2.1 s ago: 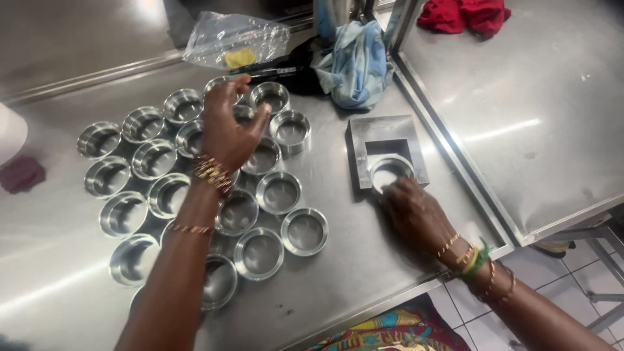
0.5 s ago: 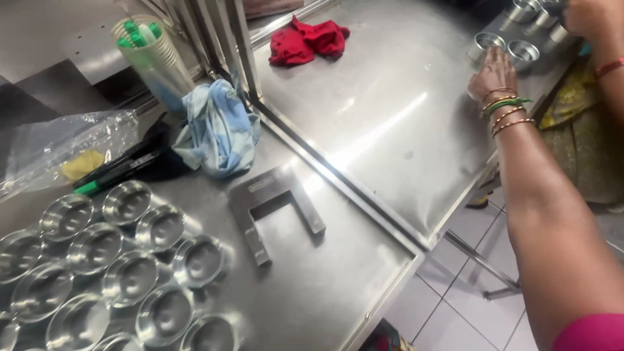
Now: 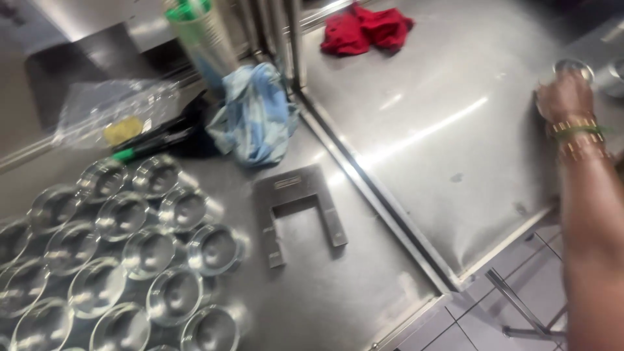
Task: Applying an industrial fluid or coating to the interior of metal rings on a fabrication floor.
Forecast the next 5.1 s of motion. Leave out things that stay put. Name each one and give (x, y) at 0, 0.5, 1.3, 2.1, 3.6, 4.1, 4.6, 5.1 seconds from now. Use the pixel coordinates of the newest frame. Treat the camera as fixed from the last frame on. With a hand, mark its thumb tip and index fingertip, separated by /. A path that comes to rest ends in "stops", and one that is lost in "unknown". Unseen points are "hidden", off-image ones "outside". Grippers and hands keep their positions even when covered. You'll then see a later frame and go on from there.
steel ring: (572, 76) (338, 287) (304, 252) (232, 323) (224, 328) stops
marker with green end: (154, 146) (154, 146) (154, 146) (154, 146) (138, 143) outside outside outside
green marker cap: (124, 155) (124, 155) (124, 155) (124, 155) (106, 141) outside hidden hidden
right hand: (540, 87)/(558, 81) (359, 322)/(351, 308) (316, 282)/(308, 277) outside/(233, 334) (156, 156)/(166, 151) outside outside outside

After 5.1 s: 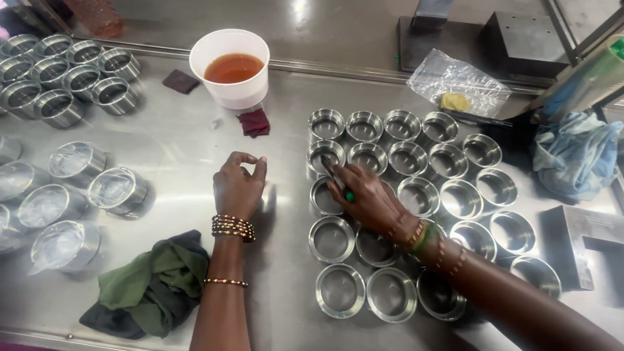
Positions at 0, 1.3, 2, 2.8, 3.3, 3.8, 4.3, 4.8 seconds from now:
marker with green end: (339, 182) (422, 150) (461, 158) (527, 209) (593, 237) outside outside outside
left hand: (263, 160)/(253, 164) (265, 165)/(254, 169) (268, 167)/(257, 171) (261, 167)/(250, 170) (248, 167)/(239, 172) (291, 159)/(279, 159) (482, 151)/(478, 136) (479, 170)/(471, 163)
right hand: (331, 186)/(333, 161) (412, 162)/(415, 139) (450, 169)/(451, 147) (515, 221)/(516, 196) (585, 243)/(577, 224) outside outside outside

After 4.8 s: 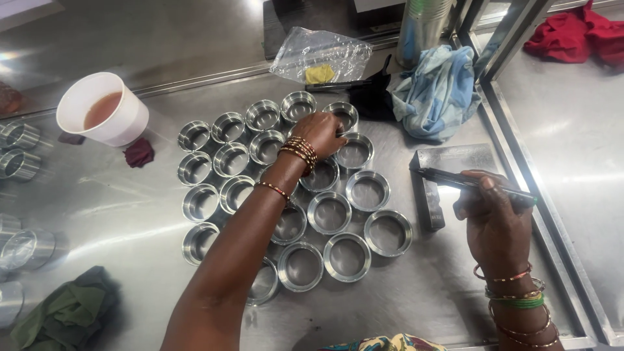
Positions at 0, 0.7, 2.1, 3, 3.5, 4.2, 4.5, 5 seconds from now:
marker with green end: (475, 185) (466, 182) (401, 209) (340, 132) (345, 154) (190, 242) (201, 246) (229, 224)
left hand: (343, 142)/(339, 137) (346, 147)/(342, 138) (116, 205)/(115, 207) (112, 204)/(112, 207) (110, 205)/(110, 208) (112, 199)/(114, 203) (113, 198)/(116, 201) (117, 197)/(120, 199)
right hand: (489, 182)/(470, 174) (479, 179)/(461, 172) (418, 205)/(403, 203) (332, 140)/(329, 119) (334, 163)/(330, 141) (186, 255)/(178, 230) (194, 263)/(188, 241) (224, 233)/(219, 211)

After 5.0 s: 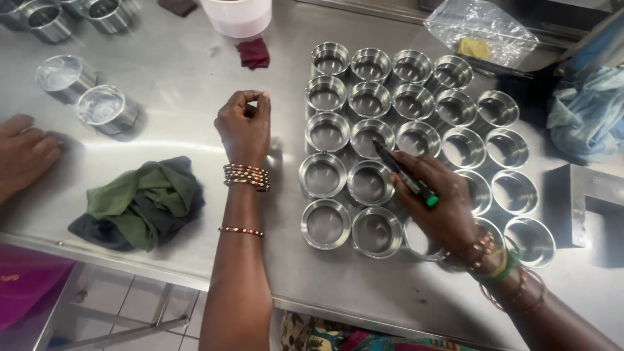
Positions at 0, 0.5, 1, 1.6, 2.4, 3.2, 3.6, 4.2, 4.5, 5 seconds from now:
marker with green end: (405, 174) (395, 189) (443, 218) (464, 213) (523, 212) (350, 279) (373, 303) (409, 313) (432, 314) (472, 291)
left hand: (265, 95)/(264, 98) (268, 96)/(264, 100) (272, 97)/(268, 99) (276, 102)/(270, 105) (278, 104)/(273, 107) (273, 94)/(269, 99) (270, 94)/(268, 98) (276, 93)/(272, 97) stops
right hand: (394, 181)/(396, 155) (395, 203)/(396, 171) (442, 215)/(443, 189) (482, 215)/(490, 185) (537, 209)/(548, 183) (351, 310)/(343, 266) (376, 310)/(368, 277) (419, 316)/(415, 291) (446, 320)/(448, 283) (493, 309)/(503, 278)

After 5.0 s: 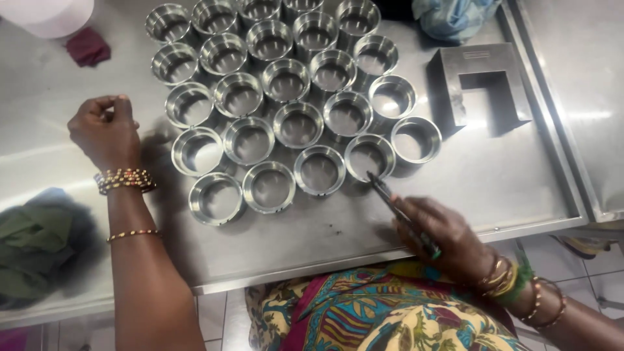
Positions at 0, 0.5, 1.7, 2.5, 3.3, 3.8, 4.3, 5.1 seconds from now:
marker with green end: (404, 215) (435, 219) (393, 190) (315, 246) (405, 60) stops
green marker cap: hidden hidden (287, 182) (245, 226) hidden hidden (390, 34) (390, 34)
black marker: outside outside outside outside outside outside (296, 25) (195, 48)
left hand: (122, 99)/(121, 103) (120, 105)/(121, 109) (225, 192)/(317, 117) (268, 193)/(267, 166) (153, 149)/(145, 129) (268, 131)/(214, 82) (157, 126)/(149, 125) (97, 116)/(94, 123)
right hand: (401, 234)/(396, 203) (432, 222)/(432, 192) (365, 190)/(357, 175) (332, 262)/(324, 224) outside (310, 22)/(312, 26) (247, 53)/(244, 50) (174, 53)/(164, 32)

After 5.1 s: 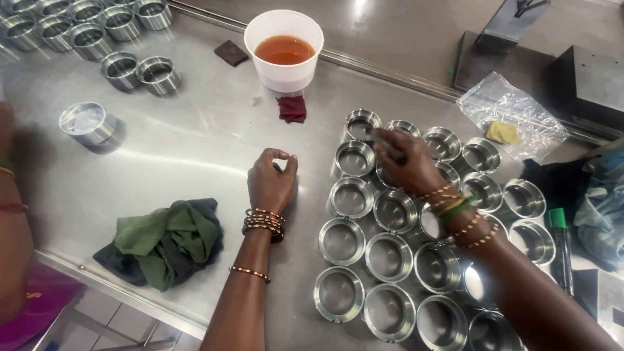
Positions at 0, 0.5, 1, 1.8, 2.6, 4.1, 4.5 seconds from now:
black marker: (387, 146) (467, 143) (518, 146) (385, 199) (479, 220) outside (468, 317)
right hand: (376, 145)/(376, 127) (448, 148)/(449, 129) (497, 152)/(501, 129) (376, 205)/(373, 181) (449, 224)/(452, 199) (602, 286)/(603, 260) (454, 318)/(441, 295)

